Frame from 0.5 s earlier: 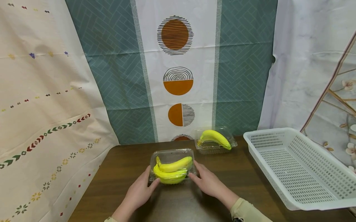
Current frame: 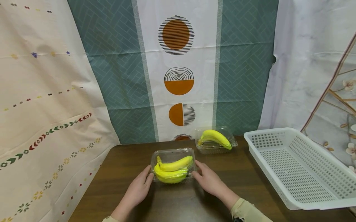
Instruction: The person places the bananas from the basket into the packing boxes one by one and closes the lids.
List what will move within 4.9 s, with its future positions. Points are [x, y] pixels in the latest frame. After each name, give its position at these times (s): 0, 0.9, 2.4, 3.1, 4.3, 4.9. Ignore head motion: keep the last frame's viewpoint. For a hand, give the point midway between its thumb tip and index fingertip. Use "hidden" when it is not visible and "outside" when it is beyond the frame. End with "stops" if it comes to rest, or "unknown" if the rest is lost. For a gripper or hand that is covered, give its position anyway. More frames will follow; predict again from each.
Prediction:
left hand: [150, 169] [149, 173] [148, 180] [148, 176] [154, 179] [156, 181]
right hand: [191, 166] [194, 167] [195, 176] [195, 175] [190, 176] [187, 181]

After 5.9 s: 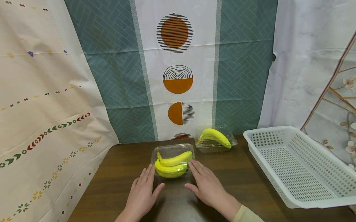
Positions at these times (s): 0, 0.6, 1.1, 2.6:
clear plastic box with two bananas: [173, 161] [174, 156] [174, 152] [175, 143]
left hand: [157, 176] [158, 170] [160, 165] [161, 154]

